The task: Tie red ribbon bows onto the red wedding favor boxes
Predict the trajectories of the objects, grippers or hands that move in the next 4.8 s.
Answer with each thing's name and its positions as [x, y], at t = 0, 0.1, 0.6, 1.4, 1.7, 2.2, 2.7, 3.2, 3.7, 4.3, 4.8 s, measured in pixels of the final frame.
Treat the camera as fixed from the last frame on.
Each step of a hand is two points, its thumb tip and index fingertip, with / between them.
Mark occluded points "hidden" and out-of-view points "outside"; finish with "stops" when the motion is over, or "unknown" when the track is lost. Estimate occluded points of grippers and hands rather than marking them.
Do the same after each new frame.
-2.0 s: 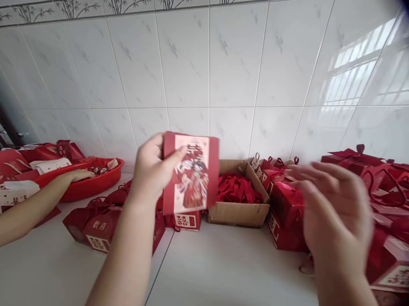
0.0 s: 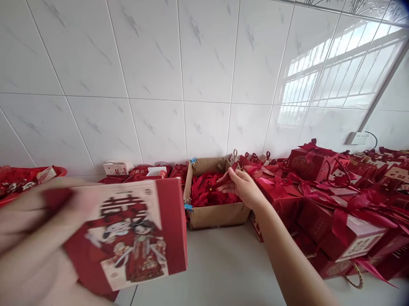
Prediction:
red favor box with traditional couple illustration: hidden [171, 230] [233, 242] [256, 245] [256, 245] [256, 245] [256, 245] [256, 245] [256, 245] [238, 225] [251, 223]
red ribbon strap with gold stud: [224, 179] [233, 175] [259, 169] [251, 188] [246, 193] [302, 205] [299, 204] [305, 203] [335, 202] [338, 188] [325, 195]
right hand: [226, 168]/[225, 180] [245, 163]/[241, 174] [284, 162]/[280, 173] [280, 168]/[279, 184] [286, 219]/[266, 185] [254, 216]/[268, 210] [267, 223]/[267, 214] [263, 215]/[271, 209] [281, 207]/[288, 205] [290, 178]/[298, 175] [284, 174]/[285, 175]

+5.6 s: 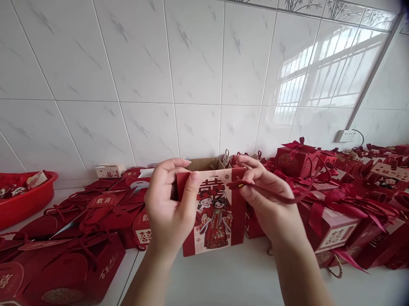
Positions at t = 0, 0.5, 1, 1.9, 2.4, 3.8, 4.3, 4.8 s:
red favor box with traditional couple illustration: [214, 212] [215, 211] [224, 220] [228, 208] [232, 205] [230, 189] stops
red ribbon strap with gold stud: [275, 196] [265, 227] [252, 168] [203, 208] [207, 219] [228, 248] [237, 253] [227, 242]
left hand: [198, 174]/[188, 165] [205, 187]/[200, 177] [202, 185]/[204, 173] [204, 195]/[213, 187] [209, 204]/[221, 200] [203, 217]/[215, 215] [205, 225]/[219, 208] [203, 221]/[204, 178]
right hand: [241, 186]/[246, 186] [230, 194]/[228, 195] [226, 192]/[234, 184] [218, 217]/[225, 218] [223, 219]/[231, 220] [236, 212]/[238, 230] [244, 214]/[246, 239] [241, 212]/[240, 233]

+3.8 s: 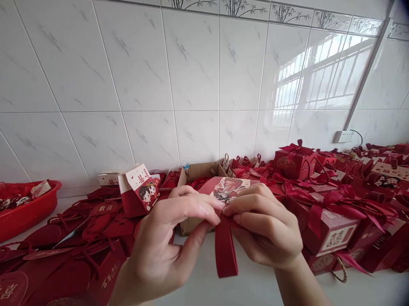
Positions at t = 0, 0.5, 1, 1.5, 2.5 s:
red favor box with traditional couple illustration: [227, 194] [228, 193] [230, 192] [220, 195] [216, 195]
red ribbon strap with gold stud: [225, 251] [232, 254] [223, 244] [208, 237] [221, 232]
left hand: [202, 222]/[211, 219] [203, 229]/[212, 212] [201, 225]/[199, 185] [198, 230]/[195, 175] [201, 214]/[222, 210]
right hand: [232, 216]/[235, 233] [240, 217]/[242, 241] [237, 215]/[237, 236] [225, 213]/[223, 233] [230, 208]/[230, 221]

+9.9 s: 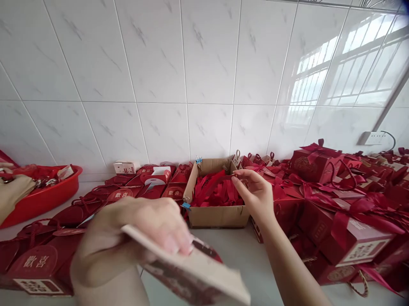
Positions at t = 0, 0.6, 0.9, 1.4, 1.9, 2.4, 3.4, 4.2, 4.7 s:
cream and red favor box with cartoon couple: [189, 270] [225, 248] [229, 250] [230, 253] [236, 266] [238, 262] [223, 244] [228, 223] [239, 201]
red ribbon strap with gold stud: [220, 178] [241, 184] [244, 183] [245, 189] [255, 215] [259, 214] [258, 181] [251, 195] [246, 181]
left hand: [157, 230]/[174, 239] [230, 217]/[242, 222] [235, 218]/[247, 224] [237, 223]/[247, 227] [240, 241]/[248, 244] [247, 240]/[257, 241] [235, 208]/[243, 211] [233, 200]/[245, 192] [246, 202]/[232, 185]
right hand: [236, 179]/[235, 175] [246, 192]/[250, 182] [248, 189]/[250, 180] [249, 196]/[248, 188] [259, 210]/[263, 203] [265, 204]/[264, 198] [262, 181]/[264, 177] [251, 195]/[254, 193] [246, 183]/[255, 187]

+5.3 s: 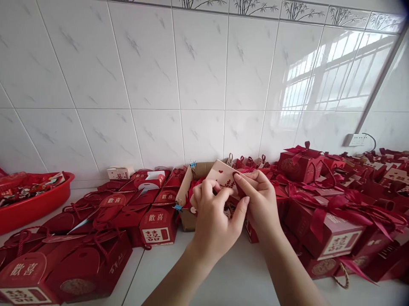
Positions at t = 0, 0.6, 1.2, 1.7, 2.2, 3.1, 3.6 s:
cream and red favor box with cartoon couple: [224, 185] [227, 202] [214, 251] [225, 224] [224, 232] [219, 221] [221, 215]
red ribbon strap with gold stud: [236, 178] [221, 184] [199, 221] [208, 212] [210, 221] [221, 242] [222, 246]
left hand: [242, 199]/[236, 196] [212, 191]/[211, 198] [192, 197]/[194, 177] [212, 204]/[222, 194] [221, 214]/[230, 213] [227, 243]/[236, 232] [220, 231]/[229, 233]
right hand: [238, 176]/[246, 182] [238, 179]/[247, 185] [217, 241]/[230, 236] [230, 227]/[239, 229] [231, 233]/[241, 234] [238, 234]/[245, 234] [243, 229]/[247, 237]

